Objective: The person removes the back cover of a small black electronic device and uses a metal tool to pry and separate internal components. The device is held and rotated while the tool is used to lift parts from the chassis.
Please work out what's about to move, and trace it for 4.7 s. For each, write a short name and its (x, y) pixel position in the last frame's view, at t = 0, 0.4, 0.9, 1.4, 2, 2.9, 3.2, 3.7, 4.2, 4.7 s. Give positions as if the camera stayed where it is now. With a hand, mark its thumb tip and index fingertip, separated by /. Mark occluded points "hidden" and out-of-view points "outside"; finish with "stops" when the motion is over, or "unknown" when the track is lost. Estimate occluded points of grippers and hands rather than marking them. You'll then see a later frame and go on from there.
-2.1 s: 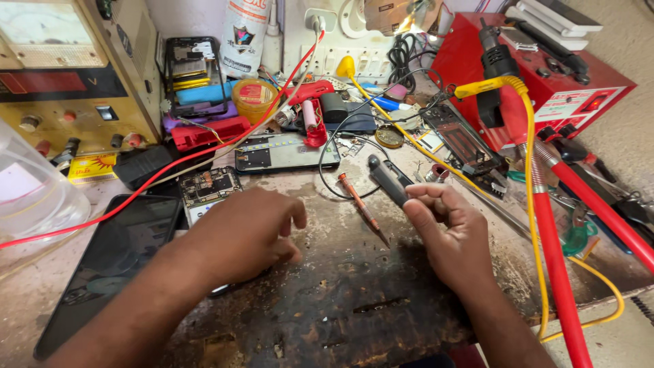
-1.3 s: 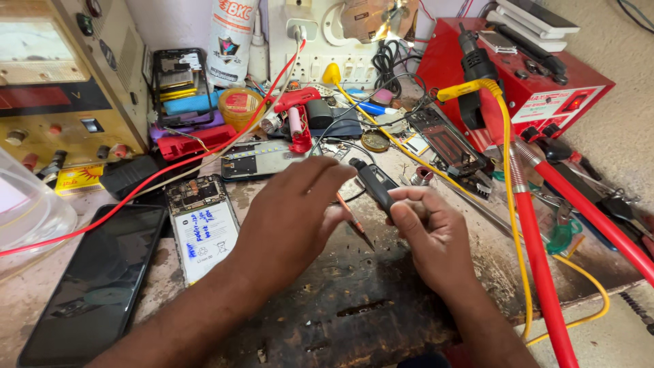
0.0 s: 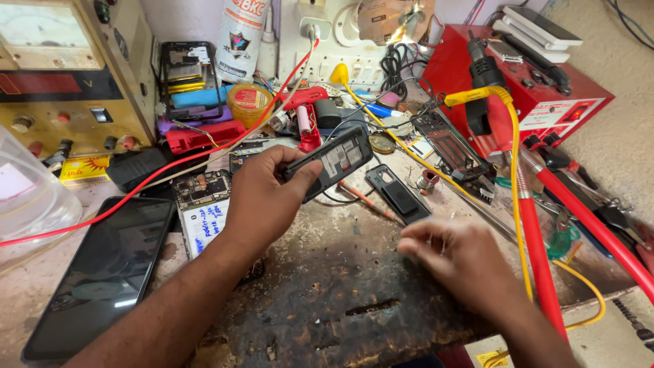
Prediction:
small black keypad phone: (329, 162) (323, 162) (320, 160) (320, 162) (336, 190) (339, 170) (319, 153) (326, 167) (334, 177) (331, 178)
copper-coloured screwdriver: (368, 202) (362, 197) (330, 188) (350, 196) (392, 173) (369, 205) (344, 202) (374, 157) (373, 160) (377, 140)
left hand: (316, 167)/(309, 168) (312, 163)/(305, 167) (308, 159)/(301, 164) (308, 161)/(301, 167) (324, 186)/(316, 180) (330, 180)/(327, 160) (305, 152)/(301, 141) (301, 155)/(301, 145) (307, 158)/(313, 147) (301, 159)/(309, 146)
right hand: (401, 247)/(407, 236) (371, 209)/(375, 203) (323, 237)/(326, 223) (360, 207)/(362, 198) (398, 175)/(401, 169) (391, 182)/(394, 170) (351, 215)/(362, 204) (377, 183)/(380, 177) (383, 167)/(377, 165) (382, 181)/(367, 166)

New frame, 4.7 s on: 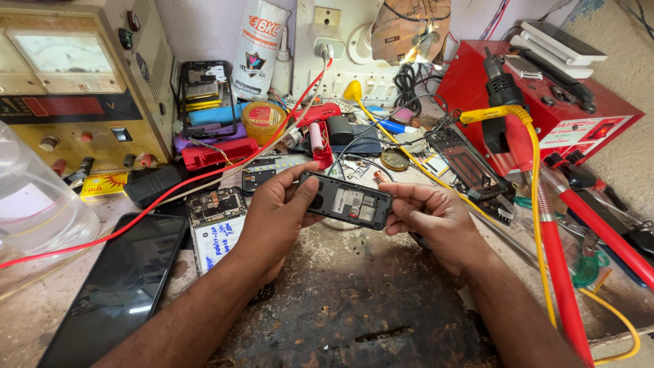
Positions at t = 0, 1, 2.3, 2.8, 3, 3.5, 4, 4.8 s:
small black keypad phone: (344, 200) (354, 193) (352, 194) (341, 190) (337, 191) (331, 186) (334, 195) (312, 175)
flat metal pry tool: hidden hidden hidden hidden hidden (448, 227) (457, 173) (361, 283)
left hand: (315, 181)/(323, 168) (309, 183)/(329, 157) (303, 178)/(325, 159) (343, 200)/(344, 169) (338, 195)/(341, 181) (329, 186)/(339, 177) (340, 203)/(335, 185) (312, 176)/(309, 171)
right hand: (396, 205)/(381, 188) (399, 196)/(385, 183) (401, 195)/(385, 183) (388, 207)/(375, 195) (432, 181)/(424, 174) (448, 236)/(448, 223) (460, 211)/(469, 176) (355, 293)/(357, 281)

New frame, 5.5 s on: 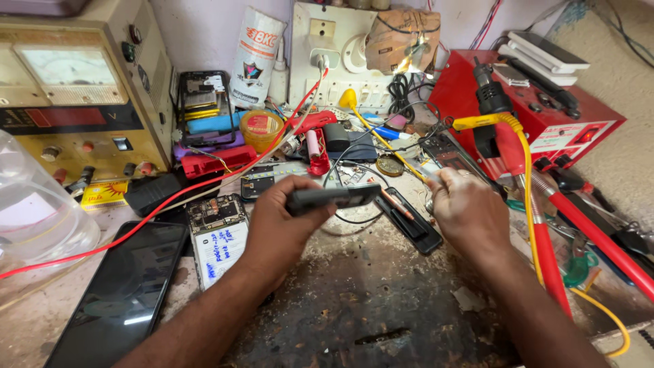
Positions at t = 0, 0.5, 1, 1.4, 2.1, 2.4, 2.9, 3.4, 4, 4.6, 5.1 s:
small black keypad phone: (333, 197) (366, 243) (364, 257) (364, 258) (366, 261) (369, 261) (375, 239) (352, 226) (362, 270) (357, 277) (354, 277)
flat metal pry tool: (430, 179) (472, 213) (458, 264) (446, 296) (454, 276) (465, 251) (452, 234) (478, 252) (441, 273) (430, 287) (421, 285)
left hand: (336, 208)/(325, 196) (364, 245)/(365, 229) (365, 253)/(361, 243) (361, 256)/(360, 244) (360, 262)/(363, 247) (362, 273)/(367, 254) (369, 256)/(371, 200) (334, 197)/(365, 203) (337, 205)/(387, 252) (335, 204)/(386, 261) (340, 207)/(377, 266)
right hand: (433, 182)/(439, 182) (447, 223)/(442, 218) (426, 262)/(434, 254) (408, 268)/(417, 266) (410, 259)/(421, 259) (420, 261)/(428, 260) (429, 242)/(435, 234) (432, 252)/(442, 245) (396, 262)/(404, 259) (379, 271)/(390, 268) (371, 266)/(387, 266)

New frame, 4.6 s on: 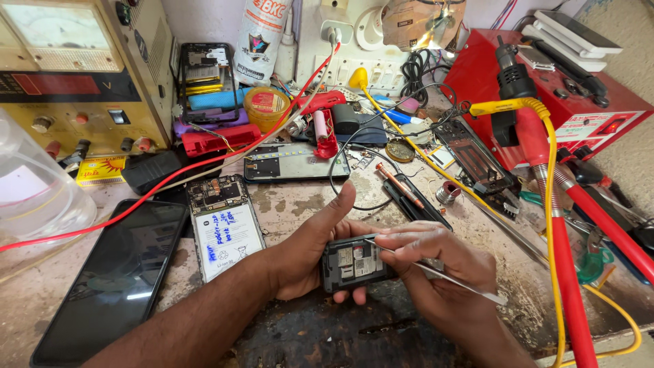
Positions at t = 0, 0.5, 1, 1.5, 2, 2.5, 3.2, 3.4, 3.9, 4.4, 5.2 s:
small black keypad phone: (364, 262) (361, 261) (361, 264) (364, 267) (372, 274) (364, 270) (378, 276) (378, 263) (381, 221) (385, 224) (376, 235)
flat metal pry tool: (441, 274) (432, 271) (438, 272) (432, 265) (429, 209) (435, 282) (448, 225) (491, 244) (479, 287) (446, 305) (492, 220)
left hand: (344, 185)/(394, 246) (349, 188)/(385, 251) (349, 187)/(384, 256) (352, 192)/(380, 260) (359, 198)/(385, 273) (350, 191)/(383, 261) (385, 238)/(390, 276) (372, 242)/(384, 266) (382, 229)/(386, 194) (392, 265)/(375, 183) (368, 266)/(368, 212)
right hand: (388, 256)/(400, 253) (379, 251)/(396, 251) (377, 248)/(397, 252) (375, 251)/(392, 250) (383, 246)/(400, 243) (374, 262)/(388, 259) (401, 249)/(412, 245) (427, 239)/(438, 233) (432, 236)/(422, 220) (383, 285)/(389, 265) (435, 240)/(436, 226)

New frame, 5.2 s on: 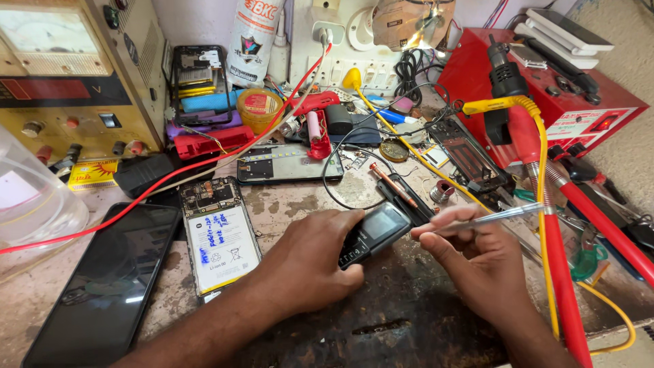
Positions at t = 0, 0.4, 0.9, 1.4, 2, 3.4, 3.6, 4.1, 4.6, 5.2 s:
small black keypad phone: (368, 236) (364, 244) (363, 245) (363, 244) (374, 215) (353, 223) (353, 222) (352, 219) (345, 218) (344, 209)
dark grey phone inner housing: hidden hidden hidden hidden hidden (365, 213) (368, 217) (374, 211) (421, 207) (416, 211)
flat metal pry tool: (485, 219) (469, 251) (456, 250) (452, 269) (498, 232) (443, 278) (434, 256) (452, 250) (488, 237) (456, 250)
left hand: (360, 268)/(361, 213) (348, 274)/(358, 212) (350, 274)/(357, 196) (351, 272)/(356, 216) (367, 221)/(373, 199) (363, 232)/(345, 167) (369, 244)/(357, 171) (356, 245)/(355, 171) (344, 227)/(354, 170) (340, 218)/(349, 152)
right hand: (429, 240)/(430, 225) (418, 257)/(428, 251) (411, 256)/(420, 255) (412, 259)/(416, 255) (440, 207)/(431, 197) (383, 259)/(386, 224) (378, 238)/(384, 222) (384, 235)/(386, 224) (420, 209)/(424, 206) (421, 217)/(434, 200)

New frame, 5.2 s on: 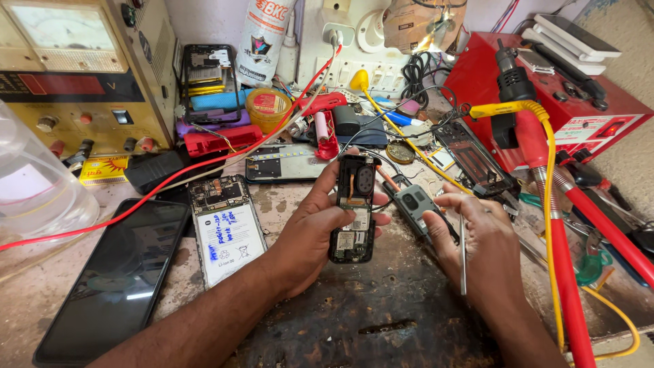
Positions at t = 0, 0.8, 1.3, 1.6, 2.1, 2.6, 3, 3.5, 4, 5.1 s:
small black keypad phone: (354, 209) (322, 195) (317, 192) (332, 196) (351, 200) (340, 187) (337, 187) (361, 163) (364, 169) (372, 200)
dark grey phone inner housing: (424, 213) (414, 214) (413, 191) stops
copper-coloured screwdriver: (389, 181) (389, 181) (368, 214) (422, 195) (423, 181) (423, 181) (423, 181) (423, 181) (423, 181) hidden
flat metal pry tool: (463, 251) (450, 260) (415, 258) (436, 240) (464, 233) (449, 245) (455, 252) (460, 245) (453, 242) (463, 244)
left hand: (351, 218)/(359, 153) (322, 198)/(325, 168) (316, 191)/(315, 164) (330, 196)/(336, 170) (341, 201)/(359, 169) (325, 171)/(343, 147) (310, 155)/(346, 142) (333, 133)/(380, 129) (341, 136)/(389, 131) (327, 151)/(386, 170)
right hand: (429, 218)/(442, 203) (404, 235)/(423, 211) (382, 227)/(392, 218) (414, 198)/(426, 202) (437, 190)/(447, 192) (407, 225)/(413, 214) (407, 249)/(404, 237) (409, 236)/(412, 226) (402, 238)/(410, 231) (408, 222)/(419, 220)

